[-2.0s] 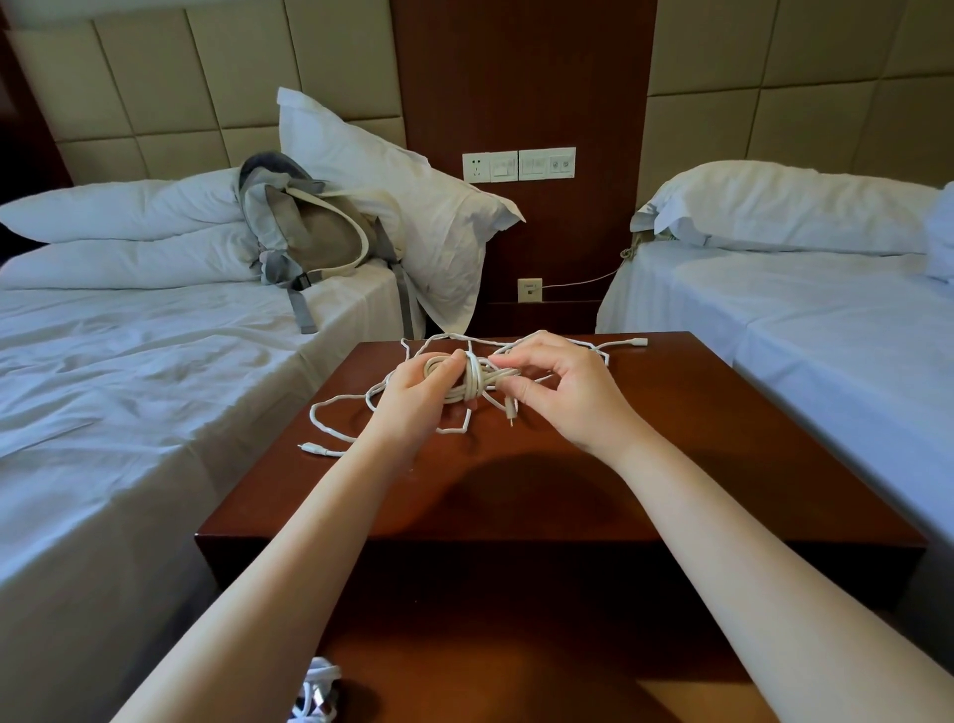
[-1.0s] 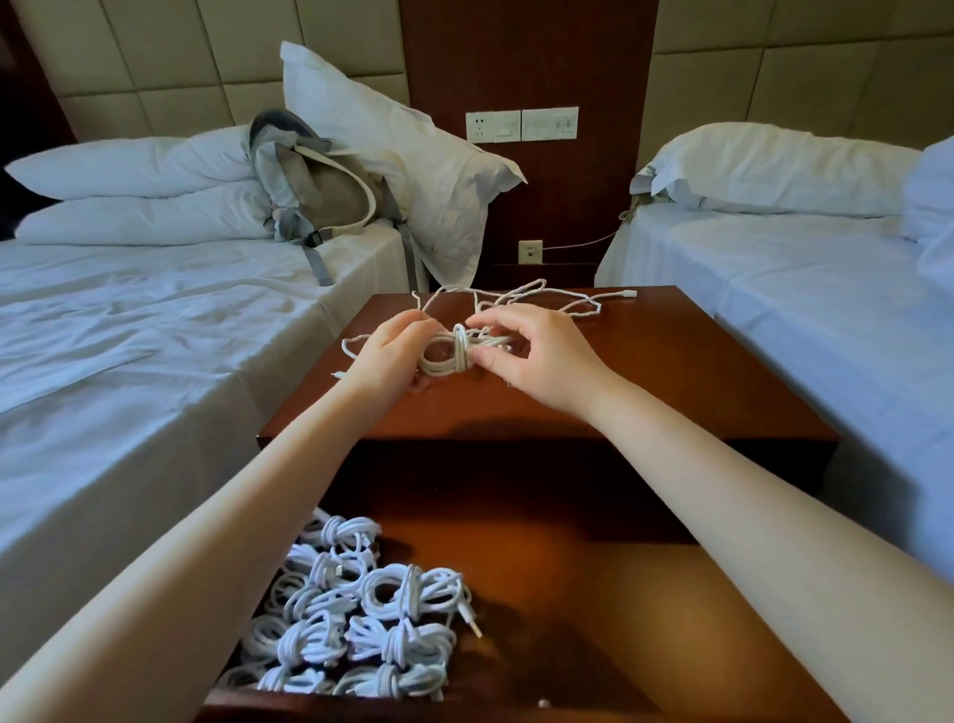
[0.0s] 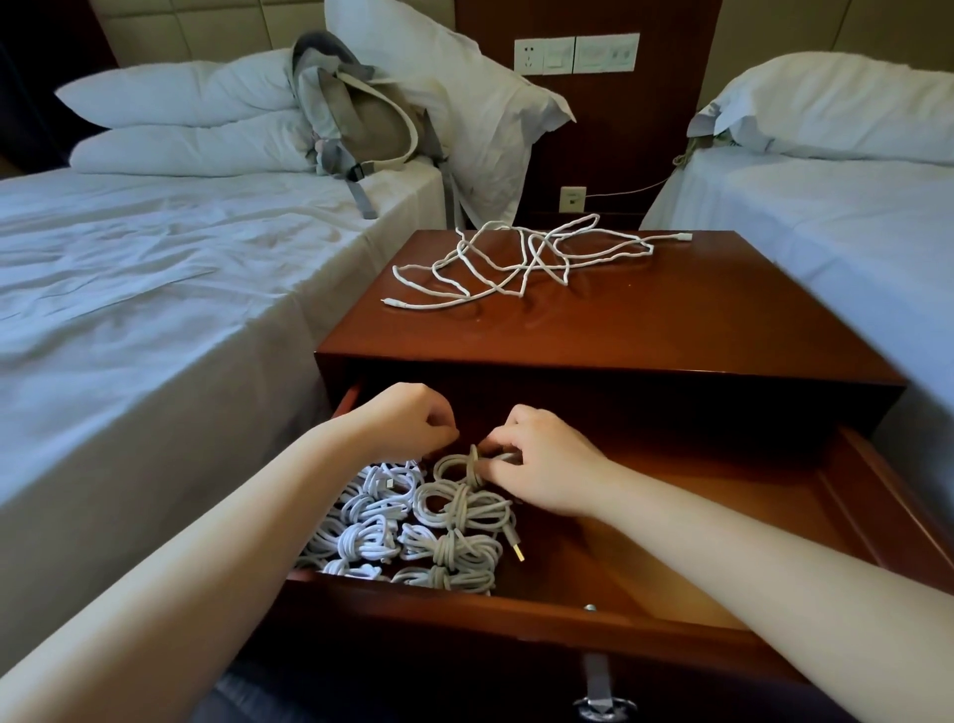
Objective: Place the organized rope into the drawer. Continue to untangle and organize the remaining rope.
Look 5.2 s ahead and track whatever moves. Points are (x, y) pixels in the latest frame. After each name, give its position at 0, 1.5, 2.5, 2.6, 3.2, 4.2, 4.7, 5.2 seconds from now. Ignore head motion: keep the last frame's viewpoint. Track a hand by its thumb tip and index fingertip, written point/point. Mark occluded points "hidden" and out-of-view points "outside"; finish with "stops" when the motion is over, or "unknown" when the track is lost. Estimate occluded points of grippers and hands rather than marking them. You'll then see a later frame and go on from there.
long white cable: (522, 262) (530, 248) (559, 227) (564, 220) (543, 235) (516, 208) (542, 239) (538, 233)
left hand: (455, 427)/(453, 432) (481, 235)/(482, 234) (533, 221)/(522, 218) (539, 219)/(524, 208) (525, 176)/(538, 167) (630, 240)/(609, 260) (540, 129)/(543, 153) (471, 116)/(502, 139)
right hand: (467, 456)/(471, 443) (569, 262)/(567, 260) (595, 206)/(593, 211) (604, 188)/(594, 195) (566, 213)/(562, 213) (639, 167)/(609, 133) (525, 271)/(553, 293) (587, 212)/(596, 219)

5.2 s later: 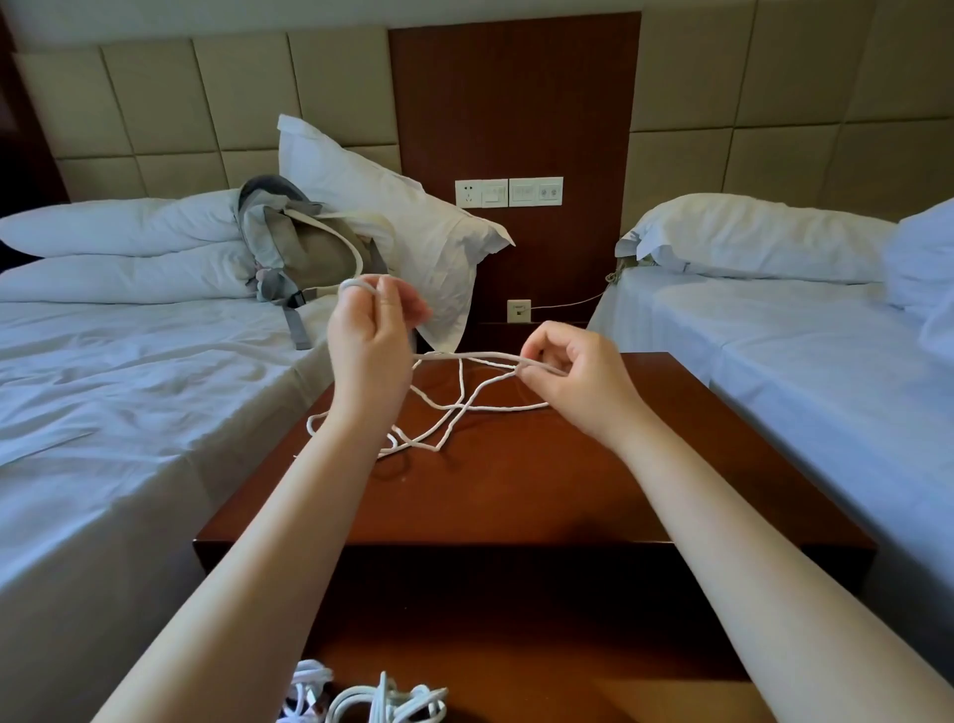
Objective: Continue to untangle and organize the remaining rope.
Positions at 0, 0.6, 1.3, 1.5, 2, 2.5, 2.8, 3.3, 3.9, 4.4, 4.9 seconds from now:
long white cable: (459, 391) (503, 374) (488, 380) (456, 406) (467, 386) (518, 386) (526, 387) (475, 407) (461, 388) (492, 382) (502, 370)
left hand: (379, 277)/(412, 300) (501, 350)/(501, 396) (495, 308)/(519, 322) (414, 306)/(444, 312) (450, 357)/(445, 372) (533, 411)/(520, 455) (562, 371)/(540, 426) (441, 306)/(445, 314) (383, 345)/(386, 344) (510, 385)/(481, 419) (452, 347)/(464, 376)
right hand: (511, 365)/(520, 372) (540, 310)/(540, 310) (464, 404)/(451, 435) (456, 421)/(465, 452) (512, 373)/(511, 391) (535, 358)/(530, 358) (538, 369)/(537, 381) (477, 422)/(477, 423) (509, 383)/(517, 395) (559, 351)/(560, 332) (561, 377)/(575, 340)

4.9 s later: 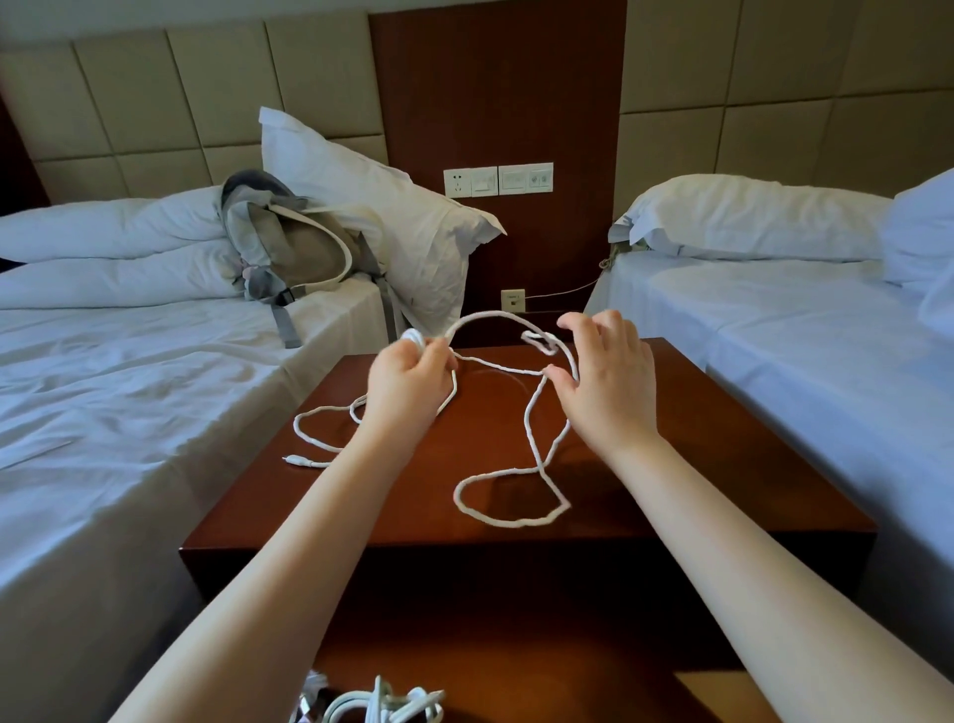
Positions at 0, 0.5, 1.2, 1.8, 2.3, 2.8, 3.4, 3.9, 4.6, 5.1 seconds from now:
long white cable: (492, 362) (479, 363) (467, 335) (468, 353) (457, 392) (473, 370) (426, 396) (444, 346) (428, 411) (447, 386)
left hand: (438, 340)/(451, 370) (423, 338)/(436, 378) (466, 353)/(458, 391) (444, 363)/(430, 393) (478, 383)/(464, 416) (439, 307)/(462, 317) (316, 335)/(338, 339) (398, 363)/(402, 388) (333, 328)/(334, 330) (457, 385)/(448, 417)
right hand: (553, 367)/(566, 328) (528, 337)/(538, 312) (491, 332)/(535, 363) (534, 358)/(546, 342) (539, 372)/(524, 371) (502, 401)/(493, 417) (478, 408)/(483, 422) (548, 361)/(548, 370) (505, 421)/(504, 432) (526, 363)/(541, 365)

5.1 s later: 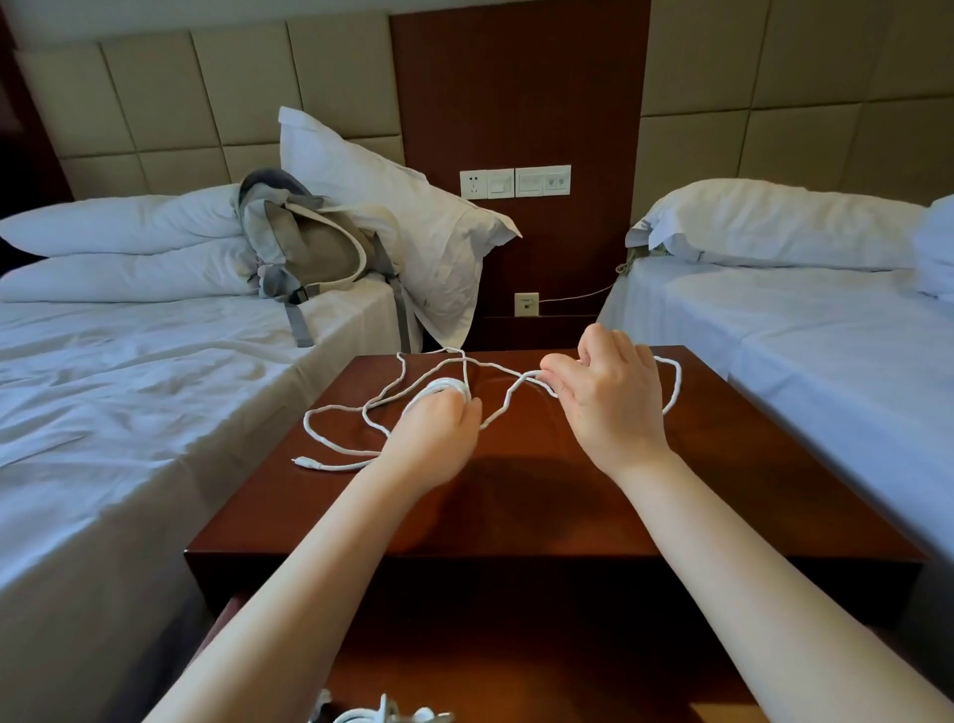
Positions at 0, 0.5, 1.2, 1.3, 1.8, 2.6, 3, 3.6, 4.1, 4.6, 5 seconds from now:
long white cable: (462, 391) (523, 389) (502, 381) (475, 375) (455, 380) (462, 389) (447, 379) (423, 370) (486, 414) (477, 389) (474, 373)
left hand: (473, 390)/(462, 423) (547, 411)/(516, 435) (512, 371)/(496, 416) (485, 359)/(475, 404) (455, 367)/(452, 414) (460, 360)/(464, 382) (423, 337)/(427, 341) (422, 396)/(423, 393) (515, 430)/(491, 455) (502, 392)/(476, 421) (435, 343)/(424, 380)
right hand: (544, 368)/(560, 371) (556, 364)/(567, 339) (518, 384)/(543, 426) (522, 382)/(544, 422) (561, 384)/(569, 392) (501, 411)/(475, 417) (473, 428)/(488, 451) (543, 385)/(535, 387) (556, 369)/(552, 364) (539, 383)/(535, 388) (524, 410)/(500, 392)

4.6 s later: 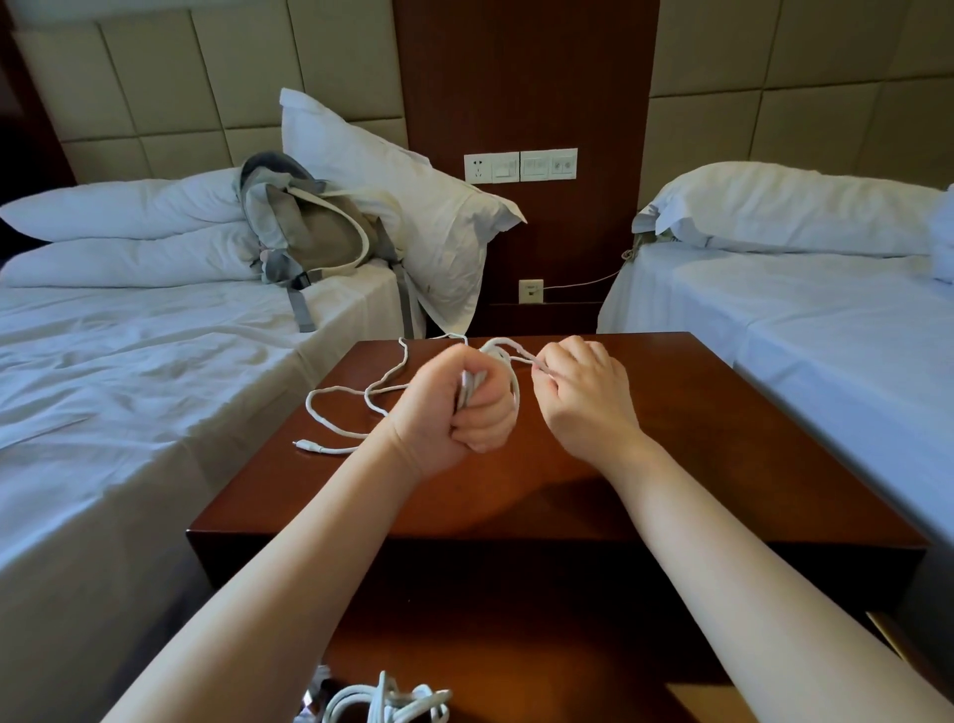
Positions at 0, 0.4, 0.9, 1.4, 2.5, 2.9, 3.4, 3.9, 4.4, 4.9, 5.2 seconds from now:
long white cable: (477, 373) (474, 357) (429, 367) (411, 363) (450, 380) (444, 377) (447, 380) (435, 364) (420, 360) (456, 375) (486, 382)
left hand: (501, 375)/(475, 405) (434, 326)/(423, 363) (361, 321)/(380, 342) (384, 325)/(382, 328) (464, 404)/(470, 433) (477, 388)/(471, 416) (483, 393)/(468, 424) (468, 358)/(465, 388) (458, 358)/(448, 380) (488, 392)/(483, 408) (522, 408)/(516, 418)
right hand: (541, 368)/(536, 373) (525, 395)/(501, 377) (494, 410)/(517, 444) (483, 435)/(477, 443) (517, 382)/(515, 390) (532, 368)/(535, 373) (537, 367)/(534, 363) (506, 405)/(495, 402) (466, 436)/(479, 421) (527, 346)/(533, 339) (531, 352)/(519, 338)

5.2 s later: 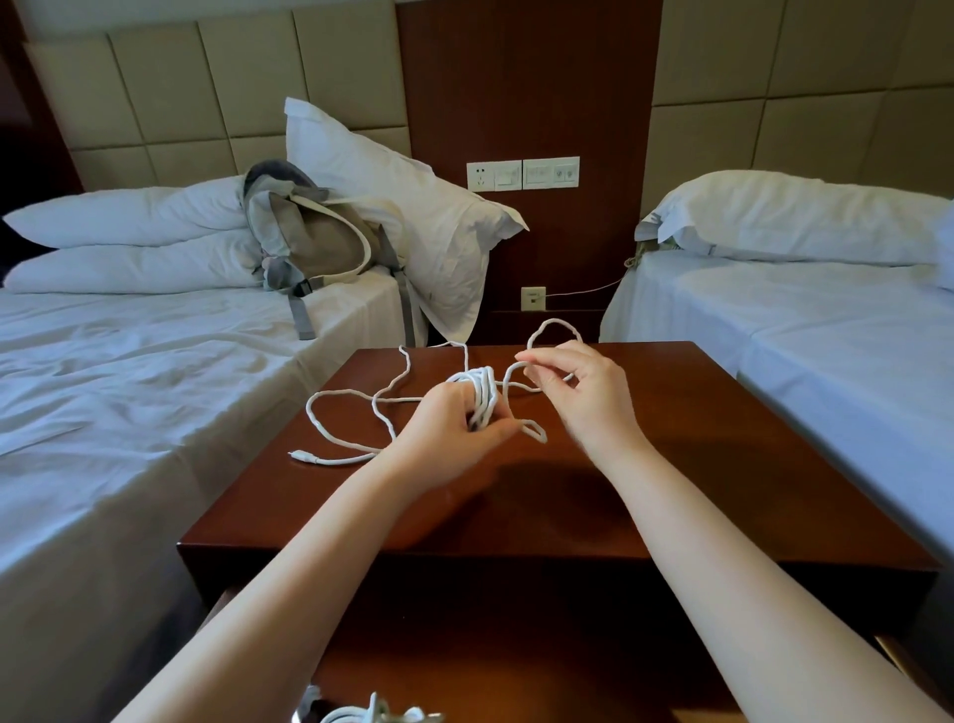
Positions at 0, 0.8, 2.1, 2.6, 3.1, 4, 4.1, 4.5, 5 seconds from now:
long white cable: (483, 394) (464, 387) (446, 383) (466, 392) (459, 380) (466, 374) (474, 380) (466, 382) (484, 375)
left hand: (520, 421)/(513, 431) (495, 397)/(487, 410) (478, 373)/(477, 405) (520, 430)/(491, 414) (449, 367)/(434, 387) (490, 366)/(472, 402) (483, 357)/(464, 392) (480, 388)/(448, 413) (459, 294)/(432, 339)
right hand: (530, 363)/(517, 348) (511, 423)/(482, 373) (516, 392)/(523, 391) (522, 371)/(547, 401) (507, 368)/(517, 385) (530, 343)/(516, 355) (531, 342)/(518, 354) (564, 328)/(570, 350) (505, 376)/(523, 410)

